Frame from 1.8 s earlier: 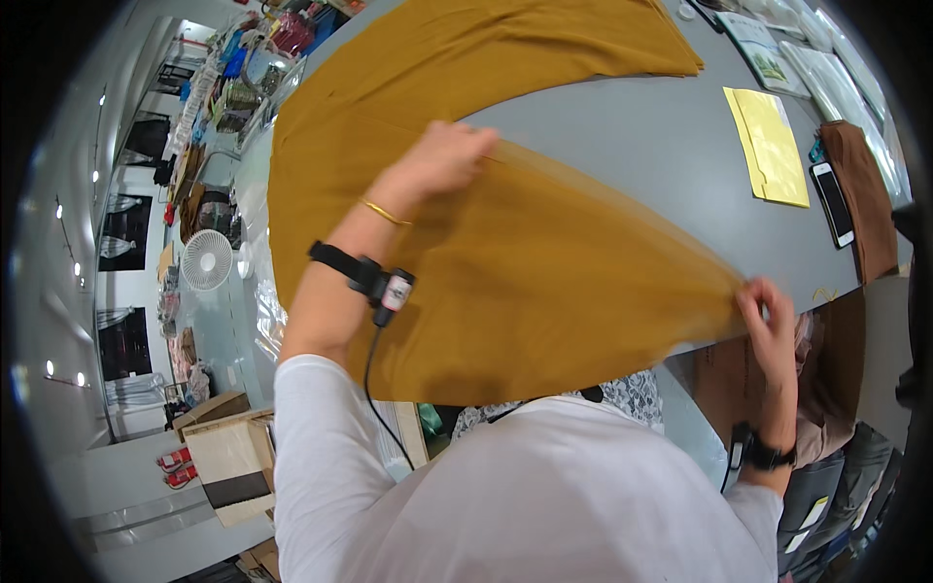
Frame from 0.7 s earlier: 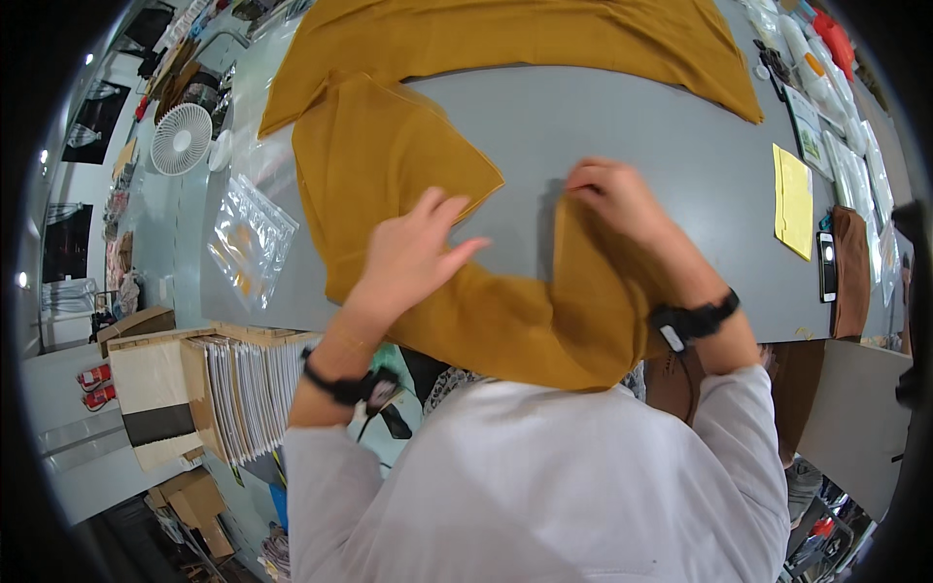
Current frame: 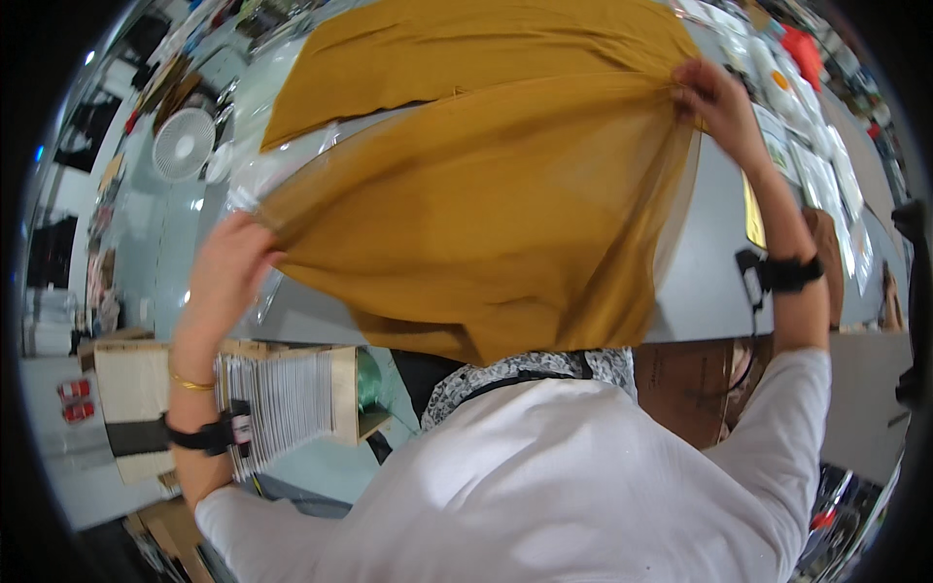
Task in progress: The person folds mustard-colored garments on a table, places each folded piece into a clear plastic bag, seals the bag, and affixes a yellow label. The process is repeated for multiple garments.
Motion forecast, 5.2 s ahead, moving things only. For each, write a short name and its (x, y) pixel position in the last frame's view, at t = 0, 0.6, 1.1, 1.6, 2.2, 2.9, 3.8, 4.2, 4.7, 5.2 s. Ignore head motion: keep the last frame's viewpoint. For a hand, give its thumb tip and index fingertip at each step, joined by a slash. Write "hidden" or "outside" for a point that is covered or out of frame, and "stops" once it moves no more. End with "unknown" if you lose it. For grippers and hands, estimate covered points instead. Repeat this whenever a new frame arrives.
mustard garment: (496, 219) (363, 86) (155, 107) (473, 218) (522, 239) (510, 217) (551, 218) (487, 223) (481, 226) (518, 206)
left hand: (268, 257)/(264, 240) (99, 145)/(94, 122) unknown
right hand: (674, 83)/(668, 69) outside outside (622, 97)/(614, 82) (682, 349)/(670, 352) (655, 321)/(657, 284) (688, 181)/(689, 185) (433, 226)/(447, 208) (510, 257)/(514, 200) (447, 298)/(389, 355)

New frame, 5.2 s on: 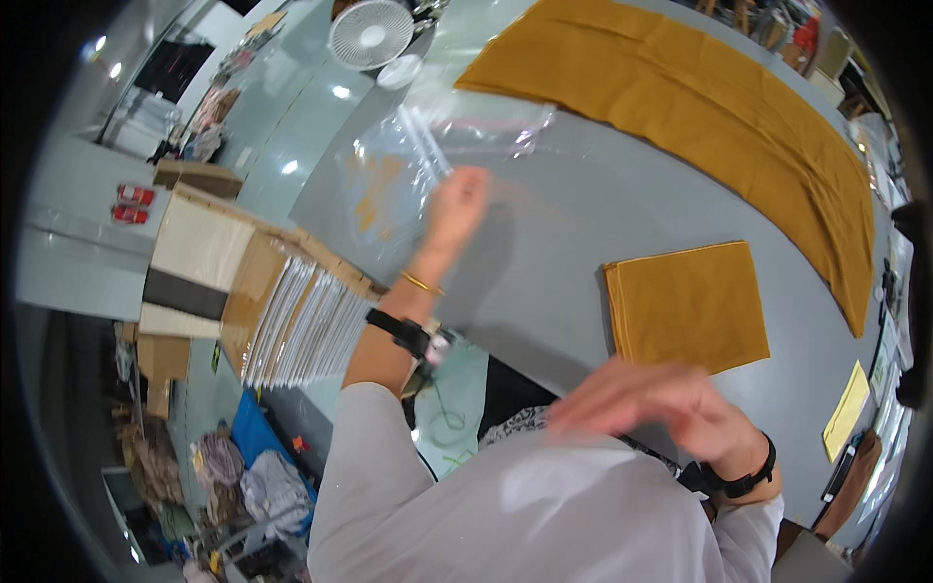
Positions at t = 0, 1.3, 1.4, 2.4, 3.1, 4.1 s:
mustard garment: (688, 306) (688, 306) (688, 306) (681, 316) (680, 376) (637, 250)
clear plastic zip bag: (394, 175) (616, 392) (606, 395) (621, 200) (653, 287) (640, 251)
left hand: (481, 184)/(479, 178) (554, 344)/(562, 335) (559, 352)/(567, 344) (612, 277)/(614, 243) (637, 338)/(663, 320) (619, 240)/(646, 214)
right hand: (681, 434)/(584, 440) (697, 381)/(706, 378) (677, 381)/(685, 379) (679, 305)/(708, 266) (662, 363)/(673, 341) (584, 292)/(626, 228)

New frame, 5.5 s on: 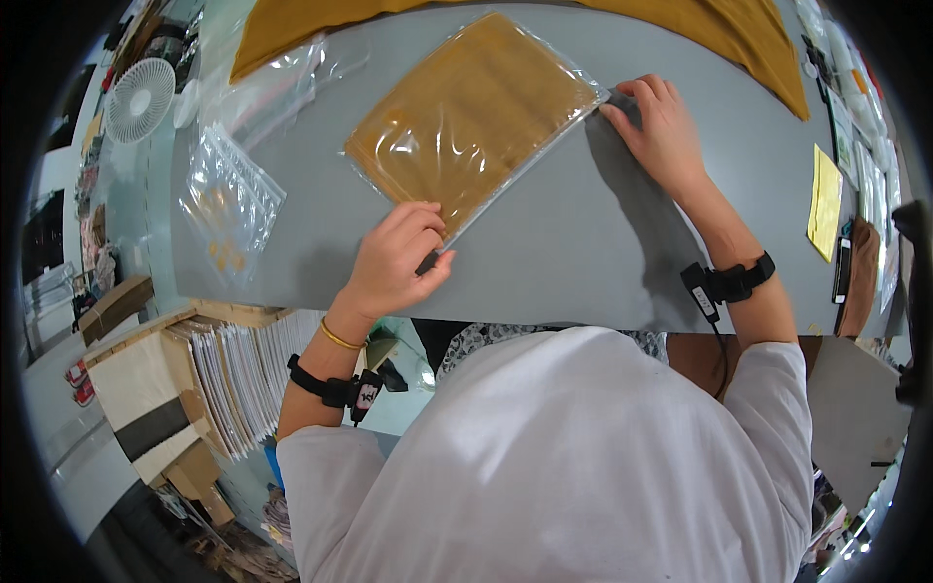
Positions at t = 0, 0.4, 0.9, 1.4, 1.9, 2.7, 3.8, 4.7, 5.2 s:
mustard garment: (469, 128) (474, 116) (463, 142) (459, 143) (473, 146) (200, 417) (197, 375) (430, 196) (491, 165)
clear plastic zip bag: (472, 131) (476, 119) (468, 142) (464, 144) (477, 145) (202, 417) (199, 377) (425, 192) (491, 165)
yellow label sheet: (825, 201) (825, 201) (825, 201) (825, 201) (825, 201) (825, 201) (825, 201) (816, 194) (804, 181)
left hand: (443, 246)/(438, 240) (557, 66)/(573, 59) (557, 78)/(570, 62) (569, 68)/(570, 65) (575, 48)/(573, 45) (205, 459)/(195, 430) (204, 381)/(230, 360) (354, 178)/(340, 175) (681, 211)/(689, 193)
right hand: (608, 110)/(618, 96) (599, 128)/(602, 113) (577, 127)/(582, 97) (584, 81)/(591, 82) (557, 235)/(570, 231) (412, 352)/(407, 340) (523, 248)/(522, 257) (806, 196)/(818, 211) (794, 187)/(808, 199)

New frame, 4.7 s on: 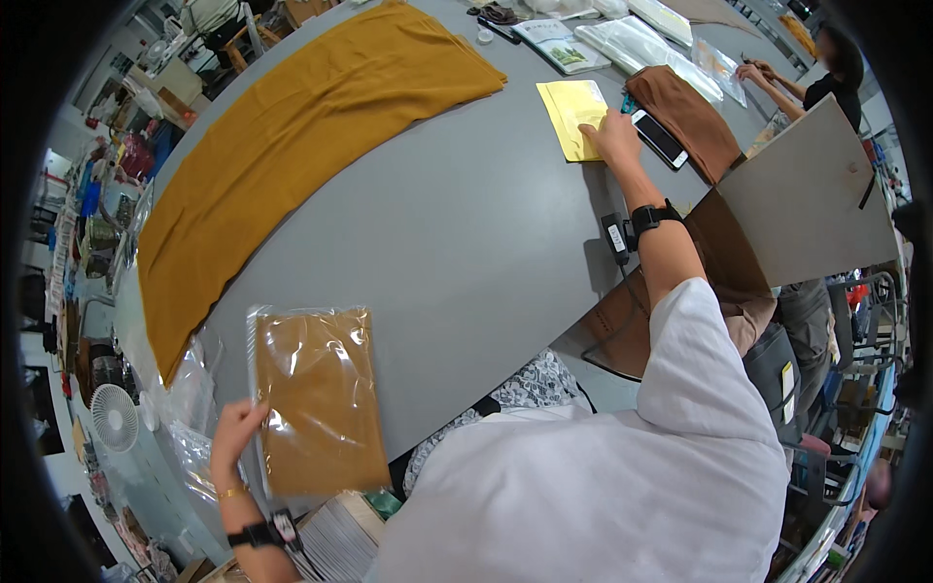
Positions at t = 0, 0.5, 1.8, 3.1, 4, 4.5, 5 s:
mustard garment: (321, 401) (313, 369) (313, 369) (313, 376) (323, 419) (313, 514) outside
clear plastic zip bag: (316, 401) (313, 369) (313, 369) (313, 376) (323, 417) (313, 513) outside
yellow label sheet: (574, 120) (539, 133) (389, 350) (407, 353) stops
small white sticker: hidden hidden (401, 360) (364, 320) (380, 453) hidden hidden
left hand: (267, 420)/(262, 421) (445, 286)/(442, 267) (409, 371)/(412, 357) (369, 361)/(366, 335) (359, 489)/(351, 482) (353, 558)/(335, 550) outside
right hand: (582, 127)/(607, 122) (557, 138)/(581, 129) (412, 355)/(400, 343) (366, 308)/(372, 299) (324, 391)/(284, 390) (336, 529)/(314, 521) (243, 550)/(251, 542)

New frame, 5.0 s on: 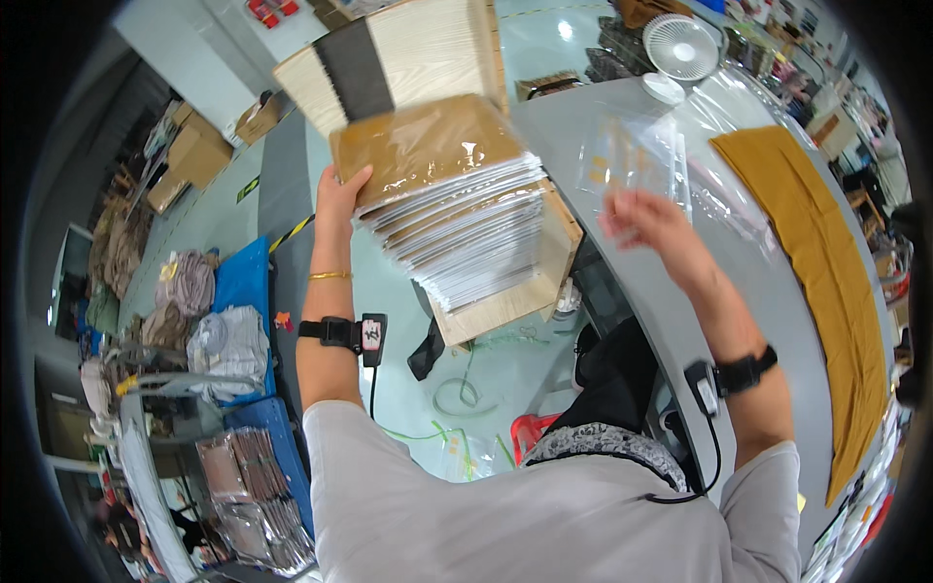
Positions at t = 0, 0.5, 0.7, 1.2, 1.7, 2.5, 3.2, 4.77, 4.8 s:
mustard garment: (430, 146) (480, 144) stops
mustard garment: (831, 277) (831, 277) (831, 277) (840, 332) (760, 340) (727, 345) (684, 379) (733, 338) (744, 325)
clear plastic zip bag: (430, 149) (481, 148) stops
yellow label sheet: (800, 503) (792, 516) (800, 532) stops
left hand: (364, 161)/(347, 155) (303, 158)/(294, 148) (473, 157)/(478, 152) (815, 273)/(807, 294) (719, 159)/(715, 167) (747, 526)/(756, 520) (806, 334)/(812, 342) (768, 196)/(784, 191) (781, 148)/(797, 156)
right hand: (620, 202)/(604, 207) (749, 502)/(775, 501) (788, 501)/(796, 518) (881, 448)/(881, 444) (771, 503)/(774, 497) (766, 515)/(763, 518) outside (893, 407)/(894, 400) unknown

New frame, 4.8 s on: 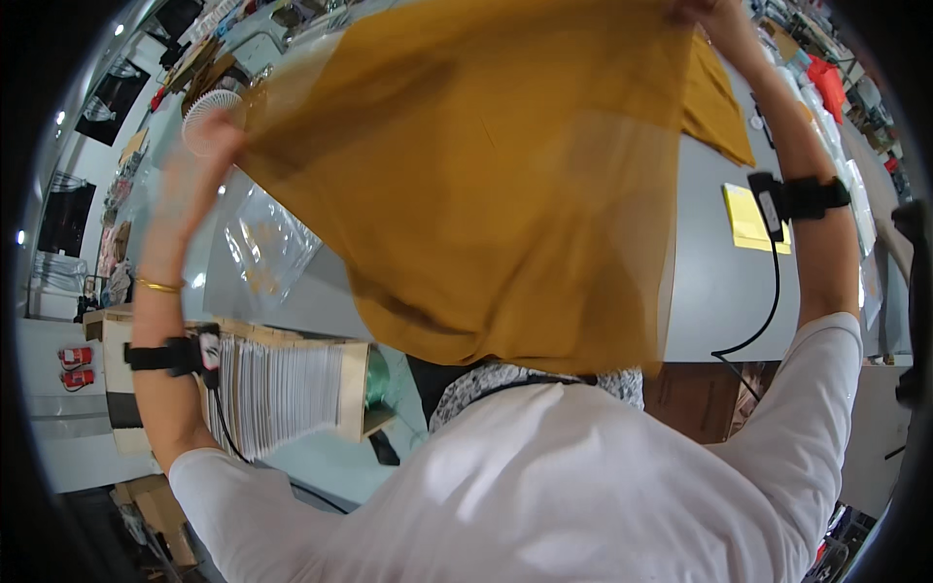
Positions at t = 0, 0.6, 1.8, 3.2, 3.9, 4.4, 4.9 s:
mustard garment: (488, 175) (436, 144) (519, 219) (520, 205) (525, 225) (498, 236) (567, 247)
left hand: (226, 158)/(234, 142) (156, 180)/(152, 155) (486, 357)/(490, 317) (337, 191)/(335, 178) (428, 221)/(434, 214) (431, 224)/(412, 195) (429, 247)/(422, 238)
right hand: (671, 0)/(664, 1) outside (609, 349)/(602, 335) (645, 156)/(658, 153) (532, 205)/(543, 184) (529, 272)/(551, 217) (576, 259)/(560, 211)

